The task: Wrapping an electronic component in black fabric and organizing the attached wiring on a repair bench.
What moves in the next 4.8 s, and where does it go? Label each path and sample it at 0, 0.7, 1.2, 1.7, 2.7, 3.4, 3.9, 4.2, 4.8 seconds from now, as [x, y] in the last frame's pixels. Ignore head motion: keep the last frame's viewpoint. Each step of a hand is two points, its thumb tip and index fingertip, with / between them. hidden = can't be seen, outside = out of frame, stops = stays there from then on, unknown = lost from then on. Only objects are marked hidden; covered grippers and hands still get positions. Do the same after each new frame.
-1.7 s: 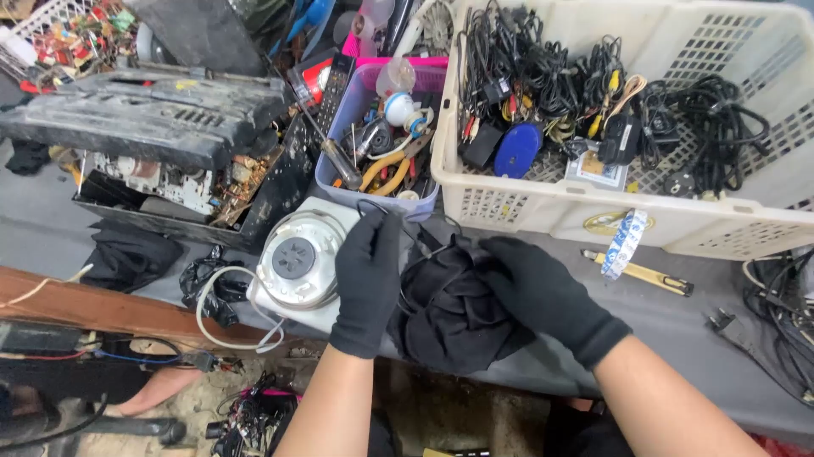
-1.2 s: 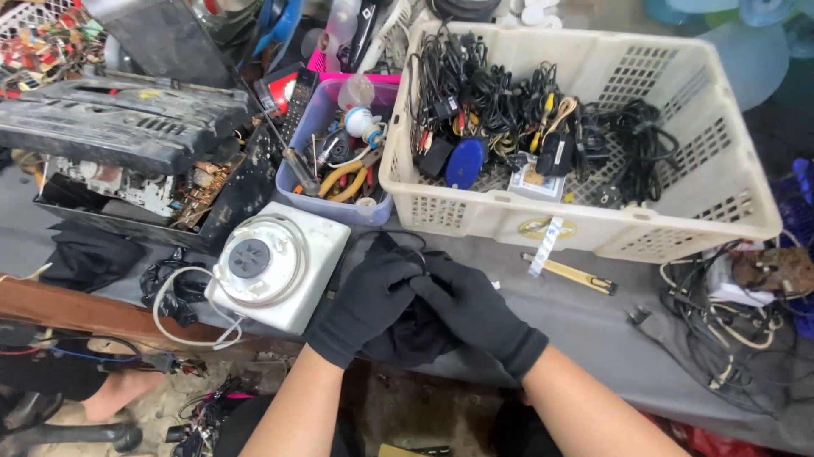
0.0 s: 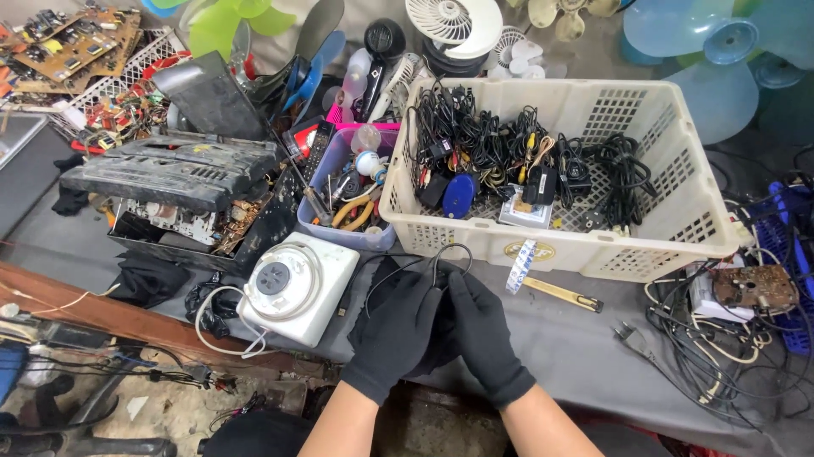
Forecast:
thin black USB cable: [441, 267] [458, 263] [405, 268] [411, 274] [416, 259] [424, 262] [447, 248] [471, 244] [425, 253]
left hand: [435, 292]/[434, 274] [420, 300]/[432, 308] [406, 284]/[397, 277] [411, 273]/[409, 247] [419, 266]/[406, 234] [425, 268]/[421, 254] [450, 288]/[444, 265] [432, 283]/[425, 294] [416, 268]/[408, 262]
right hand: [453, 277]/[436, 263] [464, 247]/[445, 274] [409, 264]/[403, 263] [404, 276]/[397, 276] [414, 264]/[408, 259] [420, 266]/[410, 260] [447, 251]/[432, 274] [473, 243]/[454, 260] [421, 256]/[422, 272]

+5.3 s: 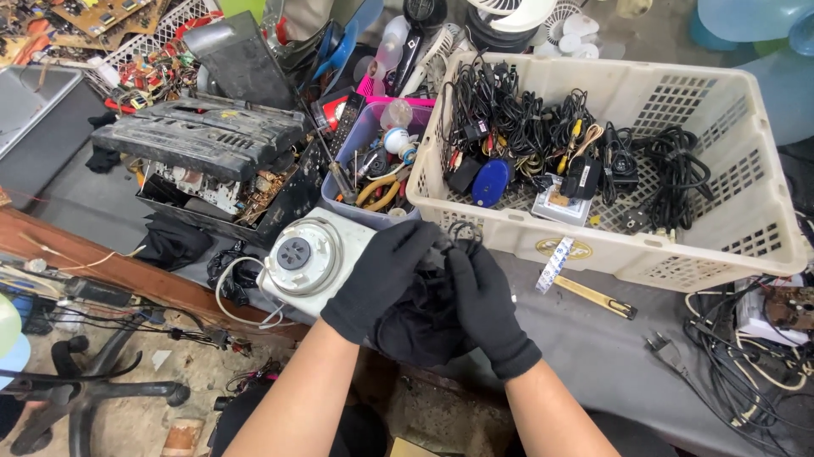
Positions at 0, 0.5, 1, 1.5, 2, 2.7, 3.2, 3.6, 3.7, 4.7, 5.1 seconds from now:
thin black USB cable: [458, 239] [460, 235] [457, 243] [445, 248] [470, 241] [472, 247] [462, 271] [498, 299] [499, 299] [612, 296] [611, 287]
white and blue tape roll: [553, 264] [553, 264] [553, 264] [553, 264] [553, 264] [553, 264] [553, 264] [553, 264] [553, 264] [574, 274] [580, 274]
left hand: [434, 230]/[436, 241] [438, 252]/[430, 220] [462, 280]/[472, 246] [485, 249]/[464, 272] [479, 266]/[472, 253] [445, 311]/[444, 329] [462, 291]/[469, 261] [510, 278]/[496, 287] [515, 277]/[499, 286] [585, 246]/[586, 271] [594, 254]/[596, 290]
right hand: [455, 245]/[445, 254] [455, 248]/[447, 241] [451, 265]/[452, 245] [436, 275]/[441, 257] [462, 256]/[445, 250] [469, 248]/[453, 271] [452, 270]/[452, 298] [487, 321]/[491, 308] [491, 326]/[495, 308] [632, 311]/[619, 329] [627, 305]/[622, 324]

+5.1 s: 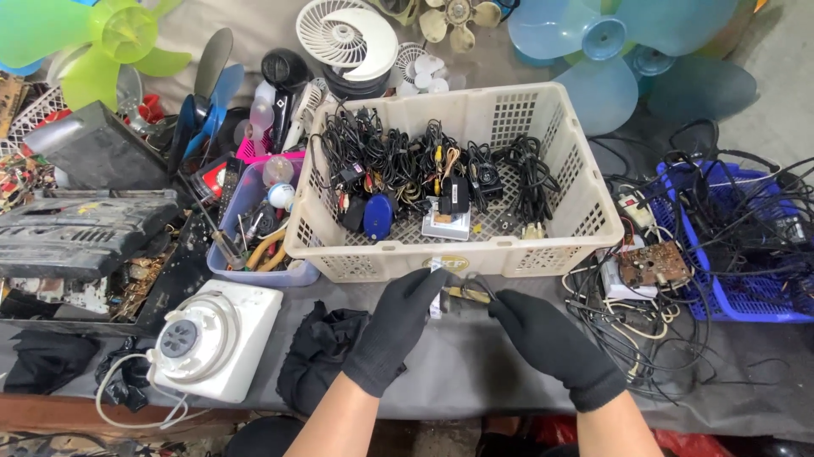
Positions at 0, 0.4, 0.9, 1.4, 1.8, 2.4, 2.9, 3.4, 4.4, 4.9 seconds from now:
thin black USB cable: [481, 291] [463, 273] [445, 274] [431, 291] [382, 291] [316, 300] [297, 308] [293, 306] [299, 315] [293, 338]
white and blue tape roll: [436, 289] [434, 287] [429, 287] [413, 291] [378, 318] [315, 333] [296, 335] [295, 334] [299, 377] [302, 383]
left hand: [441, 269]/[451, 300] [438, 274]/[432, 315] [432, 273]/[433, 301] [416, 270]/[399, 306] [369, 349]/[373, 327] [308, 355]/[326, 334] [289, 355]/[309, 335] [292, 355]/[307, 328] [287, 344]/[310, 303] [291, 360]/[300, 336]
right hand: [494, 304]/[499, 322] [476, 289]/[475, 280] [449, 285]/[444, 292] [433, 295]/[425, 296] [398, 308]/[408, 323] [328, 314]/[315, 300] [309, 323]/[293, 313] [306, 308]/[294, 324] [294, 339]/[296, 353] [282, 348]/[284, 361]

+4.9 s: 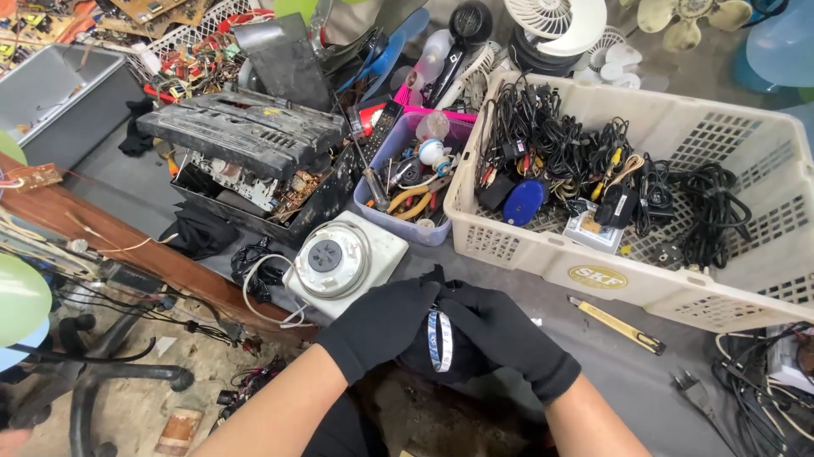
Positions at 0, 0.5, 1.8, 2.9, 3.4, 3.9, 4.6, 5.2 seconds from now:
thin black USB cable: [440, 294] [433, 307] [466, 282] [458, 266] [449, 265] [447, 271] [454, 283] [449, 288]
white and blue tape roll: [440, 340] [438, 350] [464, 321] [460, 295] [450, 299] [442, 296] [445, 320] [447, 329]
left hand: [428, 314]/[436, 294] [440, 324]/[429, 309] [460, 287]/[457, 264] [447, 266]/[444, 262] [415, 262]/[427, 274] [439, 258]/[450, 271] [444, 286]/[438, 289] [445, 309]/[448, 284]
right hand: [441, 302]/[432, 313] [441, 307]/[434, 317] [473, 278]/[464, 271] [446, 284]/[448, 287] [440, 291]/[437, 284] [433, 297]/[430, 293] [445, 306]/[450, 273] [451, 301]/[440, 280]

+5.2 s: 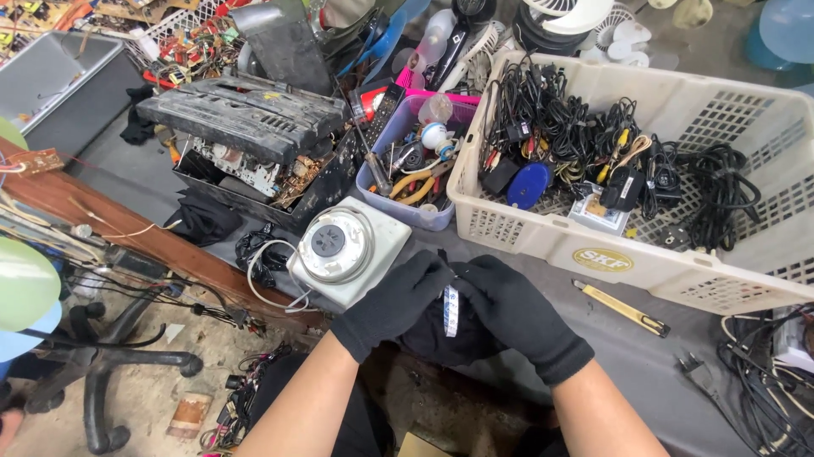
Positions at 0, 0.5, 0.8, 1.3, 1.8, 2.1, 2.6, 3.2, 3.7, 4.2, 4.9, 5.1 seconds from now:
thin black USB cable: [452, 270] [445, 277] [454, 276] [447, 279] [451, 281] [458, 280] [467, 277] [476, 278] [503, 240] [608, 233] [632, 205] [623, 214]
white and blue tape roll: [450, 311] [452, 306] [453, 302] [445, 302] [450, 306] [454, 254] [460, 245] [480, 250] [509, 276] [604, 281] [613, 247] [621, 253]
left hand: [448, 292]/[451, 267] [457, 286]/[454, 263] [459, 289]/[457, 264] [446, 273]/[440, 254] [454, 269]/[454, 275] [454, 261]/[452, 263] [463, 254]/[459, 255] [476, 271]/[472, 264] [490, 290]/[493, 283] [608, 254]/[578, 233] [617, 269]/[610, 265] [584, 214]/[578, 210]
right hand: [454, 283]/[443, 263] [457, 278]/[446, 268] [459, 278]/[460, 274] [456, 277]/[460, 277] [452, 288]/[453, 288] [450, 281]/[452, 280] [455, 278]/[465, 272] [467, 279]/[467, 285] [525, 258]/[521, 243] [638, 254]/[628, 234] [648, 217]/[634, 206] [646, 228]/[633, 219]

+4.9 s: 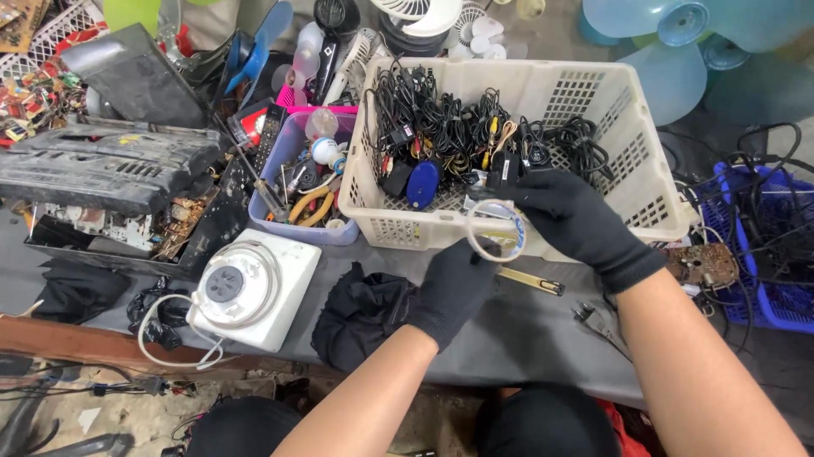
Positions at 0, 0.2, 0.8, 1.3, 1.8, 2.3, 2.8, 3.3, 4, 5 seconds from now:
thin black USB cable: [493, 194] [491, 202] [499, 205] [519, 214] [522, 216] [520, 214] [521, 214] [518, 211] [519, 213] [503, 213]
white and blue tape roll: [495, 231] [497, 237] [502, 247] [510, 244] [504, 252] [500, 250] [499, 254] stops
yellow utility knife: [529, 281] [529, 281] [529, 281] [529, 281] hidden hidden hidden hidden [519, 280] [537, 220]
left hand: [500, 251]/[497, 247] [456, 209]/[450, 207] [492, 198]/[494, 203] [495, 204]/[506, 204] [512, 214]/[513, 208] [510, 212]/[509, 211] [513, 213]/[508, 216] [507, 221]/[506, 205] [521, 221]/[508, 207] [503, 223]/[510, 201]
right hand: [508, 202]/[495, 195] [511, 211]/[500, 205] [516, 220]/[500, 211] [489, 278]/[504, 240] [485, 272]/[487, 265] [483, 272]/[483, 264] [482, 274]/[488, 275] [503, 291]/[507, 263] [511, 284]/[512, 266] [550, 235]/[542, 217]

